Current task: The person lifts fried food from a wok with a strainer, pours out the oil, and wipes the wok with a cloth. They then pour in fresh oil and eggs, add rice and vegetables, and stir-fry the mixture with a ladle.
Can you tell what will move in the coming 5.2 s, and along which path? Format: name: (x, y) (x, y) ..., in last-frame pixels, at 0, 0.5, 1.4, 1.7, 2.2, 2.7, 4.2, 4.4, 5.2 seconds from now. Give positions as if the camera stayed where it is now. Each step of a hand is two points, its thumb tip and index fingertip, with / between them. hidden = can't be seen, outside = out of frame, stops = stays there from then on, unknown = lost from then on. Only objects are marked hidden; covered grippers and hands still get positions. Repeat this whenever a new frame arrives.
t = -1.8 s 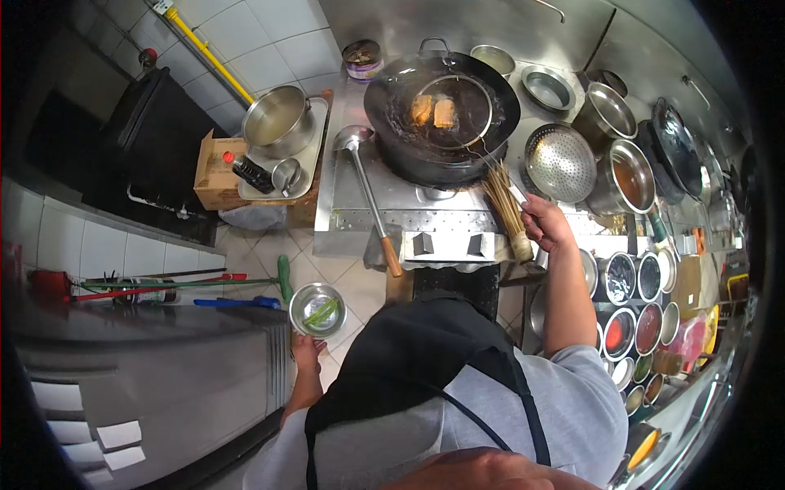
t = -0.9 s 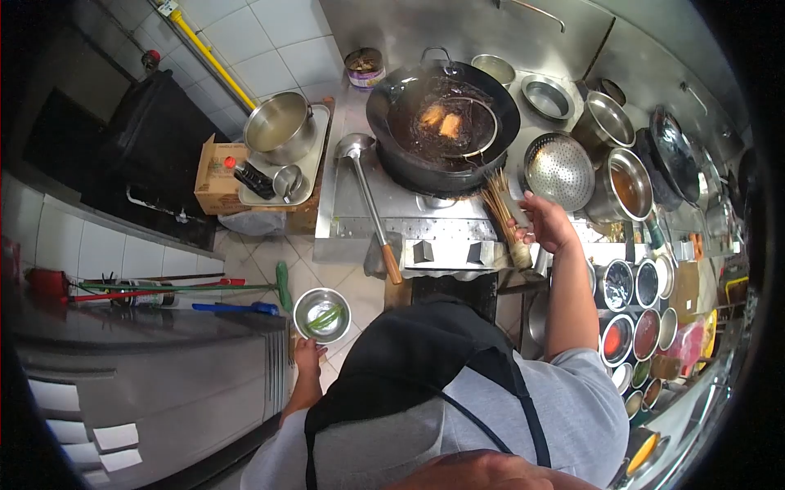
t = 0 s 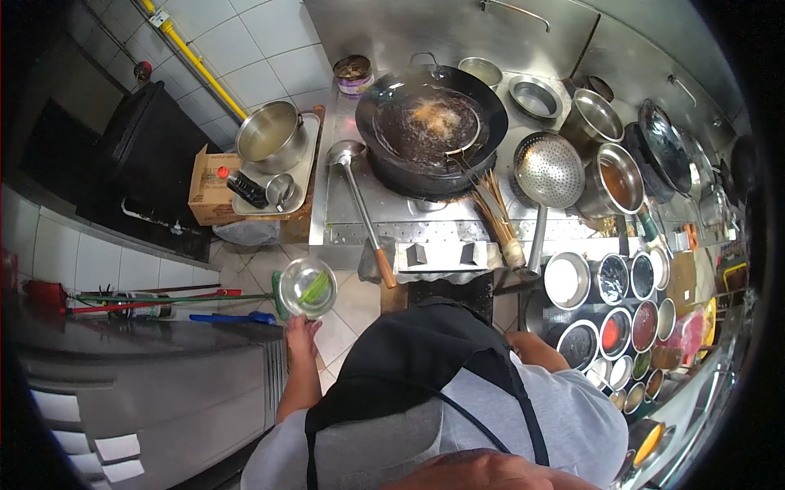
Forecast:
small steel bowl: (307, 288) (322, 257) (435, 83) (422, 47) (279, 314) (303, 368) (343, 365) stops
green vegetable stalks: (314, 289) (327, 261) (450, 130) hidden hidden hidden (441, 133) (449, 142) hidden
left hand: (303, 316)/(303, 313) (317, 280)/(318, 281) (418, 94)/(415, 87) (397, 66)/(390, 60) (284, 334)/(281, 335) (296, 380)/(298, 380) (335, 380)/(334, 385) stops
right hand: (501, 355)/(502, 352) (499, 290)/(499, 297) (489, 199)/(490, 202) (493, 199)/(490, 201) (509, 287)/(503, 294) (485, 352)/(488, 358) (501, 198)/(491, 202) (512, 194)/(499, 204) (544, 273)/(543, 271)

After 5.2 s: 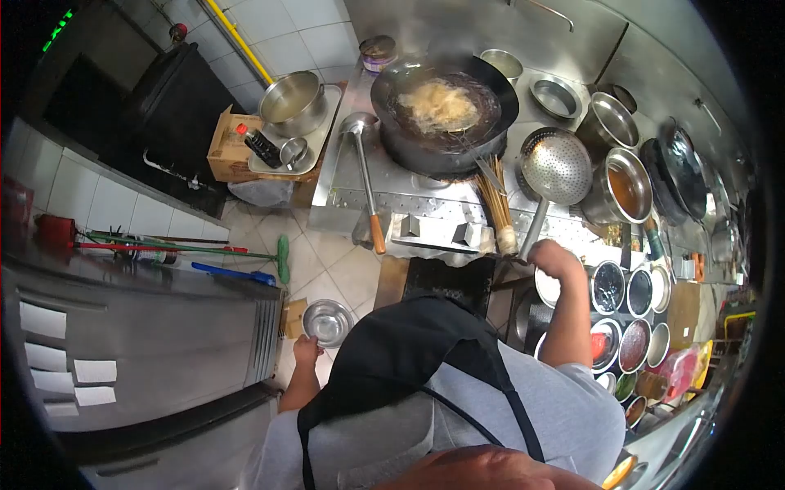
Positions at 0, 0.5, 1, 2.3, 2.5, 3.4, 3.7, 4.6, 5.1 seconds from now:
wire mesh strainer: (450, 113) (454, 109) (428, 92) (457, 100) (457, 100) (434, 97) (430, 90) (457, 86) (454, 96)
small steel bowl: (328, 323) (328, 324) (330, 331) (331, 322) (334, 311) (330, 315) (314, 286) (314, 208) (310, 208)
fried meat piece: hidden hidden (409, 83) hidden hidden (417, 87) (416, 75) (442, 60) (436, 74)
fried meat piece: hidden hidden (424, 90) hidden hidden (433, 95) (432, 89) (454, 80) (447, 91)
left hand: (317, 338)/(313, 342) (317, 337)/(317, 344) (324, 347)/(321, 346) (318, 334)/(316, 340) (321, 327)/(319, 332) (318, 330)/(316, 337) (303, 302)/(305, 308) (295, 222)/(298, 222) (293, 220)/(296, 220)
right hand: (531, 261)/(531, 260) (487, 165)/(481, 169) (479, 159)/(471, 161) (527, 197)/(518, 202) (507, 173)/(496, 181) (484, 165)/(476, 165) (478, 164)/(478, 168) (473, 192)/(473, 196) (467, 188)/(468, 192)

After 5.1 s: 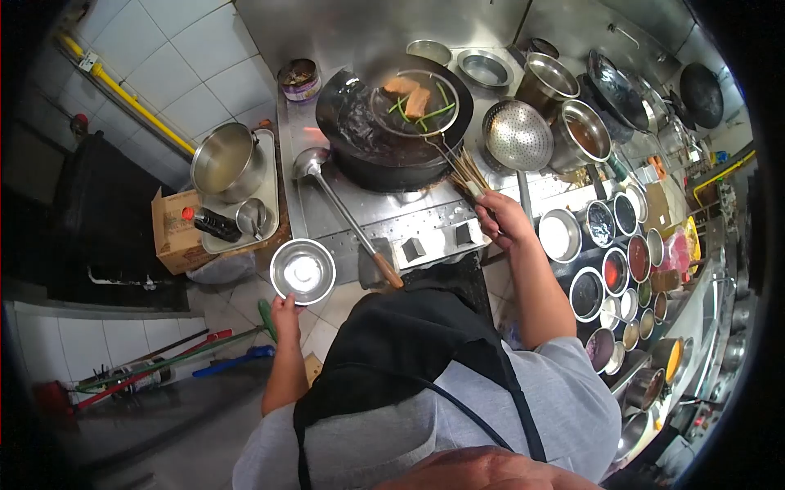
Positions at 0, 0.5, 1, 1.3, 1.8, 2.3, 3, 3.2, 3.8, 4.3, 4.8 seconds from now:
wire mesh strainer: (415, 103) (411, 108) (411, 108) (414, 104) (403, 111) (391, 109) (395, 84) (407, 81) (504, 92) (545, 121) (562, 76)
small steel bowl: (302, 272) (308, 291) (328, 287) (330, 289) (329, 290) (325, 293) (314, 284) (316, 277) (321, 270) (333, 250) (324, 263)
fried meat piece: (400, 86) (392, 95) (383, 95) (379, 95) (372, 95) (361, 98) (368, 62) (380, 61) (476, 73) (507, 124) (507, 124)
fried meat piece: (417, 102) (426, 95) (415, 101) (408, 104) (399, 108) (391, 106) (398, 83) (409, 82) (504, 95) (505, 145) (505, 145)
green vegetable stalks: (418, 113) hidden hidden hidden hidden hidden (405, 90) (416, 89) (510, 100) (504, 136) (504, 136)
left hand: (291, 293)/(293, 290) (302, 314)/(303, 312) (324, 311)/(327, 313) (328, 313)/(330, 314) (328, 315)/(332, 319) (324, 317)/(327, 321) (311, 309)/(311, 306) (312, 302)/(313, 299) (316, 294)/(317, 292) (324, 274)/(325, 273) (320, 288)/(321, 287)
right hand: (482, 197)/(482, 200) (522, 200)/(515, 209) (492, 169)/(483, 178) (480, 159)/(479, 165) (482, 161)/(484, 166) (470, 160)/(473, 165) (489, 170)/(485, 176) (497, 174)/(489, 179) (576, 197)/(571, 202) (589, 211)/(588, 209) (584, 130)/(581, 132)

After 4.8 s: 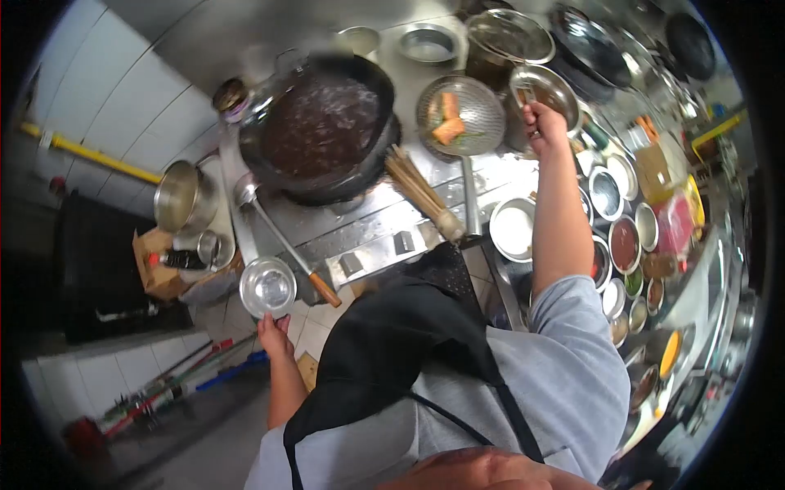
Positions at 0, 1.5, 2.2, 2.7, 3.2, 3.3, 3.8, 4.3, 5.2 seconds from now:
small steel bowl: (267, 288) (485, 322) (341, 335) (343, 288) (411, 244) (412, 247) (410, 239) (404, 235) (357, 296)
fried meat piece: (449, 105) (449, 105) (448, 106) (446, 137) (411, 232) (412, 239) (414, 216) (416, 215) (353, 278)
fried meat piece: (449, 130) (449, 130) (449, 129) (449, 171) (431, 260) (432, 262) (427, 235) (427, 232) (354, 301)
green vegetable stalks: (449, 127) (449, 127) (468, 138) (463, 182) (458, 227) (446, 231) (428, 216) (420, 209) (364, 272)
large perforated steel skimmer: (460, 116) (460, 116) (462, 117) (457, 158) (455, 208) (455, 208) (432, 190) (441, 163) (456, 111)
left hand: (266, 312)/(269, 310) (451, 316)/(451, 313) (325, 361)/(327, 366) (322, 312)/(326, 309) (393, 257)/(396, 260) (393, 261)/(396, 262) (384, 256)/(389, 259) (381, 256)/(385, 257) (325, 319)/(326, 323)
right hand: (533, 104)/(529, 108) (478, 389)/(470, 385) (468, 218)/(485, 210) (486, 299)/(489, 290) (486, 363)/(501, 342) (485, 363)/(501, 339) (487, 347)/(502, 320) (486, 323)/(502, 298) (452, 258)/(451, 256)

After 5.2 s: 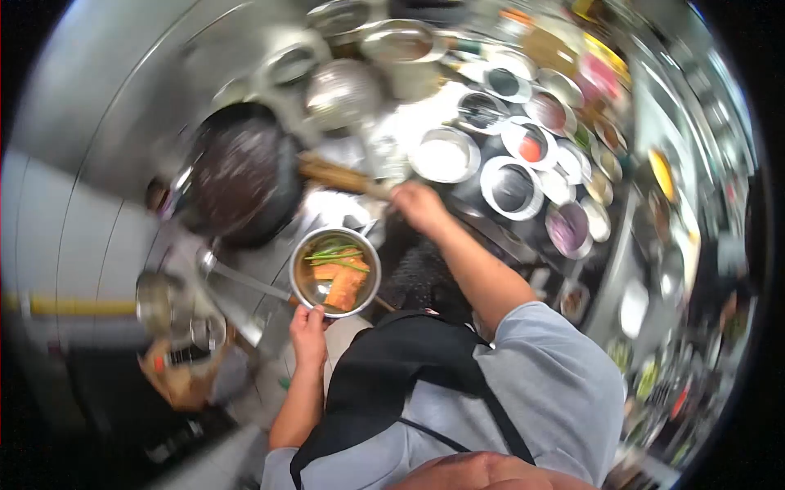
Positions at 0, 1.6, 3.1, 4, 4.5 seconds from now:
steel ladle with wooden handle: (255, 284) (255, 284) (255, 284) (255, 284) (246, 269)
dark grey cloth: hidden hidden (306, 295) (308, 295) (268, 353)
left hand: (318, 307)/(322, 310) (444, 297)/(430, 298) (294, 295)/(288, 299) (302, 293)/(299, 301) (257, 374)/(258, 348)
right hand: (394, 193)/(395, 194) (726, 270)/(725, 264) (393, 198)/(396, 189) (341, 269)/(346, 263) (287, 273)/(287, 266)

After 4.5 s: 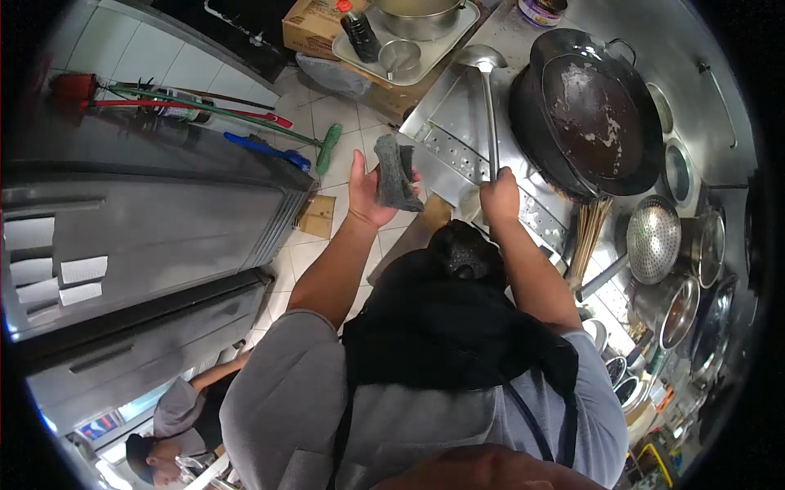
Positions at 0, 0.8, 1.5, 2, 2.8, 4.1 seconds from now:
steel ladle with wooden handle: (492, 129) (739, 195) (669, 98) (682, 109) (741, 177) hidden
black wok: (594, 113) (594, 113) (600, 114) (600, 114) (668, 151) (723, 188)
dark grey cloth: (396, 173) (503, 264) (579, 186) (579, 192) (655, 229) (716, 245)
left hand: (361, 154)/(398, 155) (492, 293)/(508, 247) (573, 160)/(580, 168) (582, 178)/(582, 180) (666, 217)/(665, 217) (725, 246)/(722, 242)
right hand: (490, 182)/(497, 179) (721, 218)/(721, 215) (674, 139)/(674, 141) (690, 141)/(690, 142) (738, 213)/(737, 214) unknown

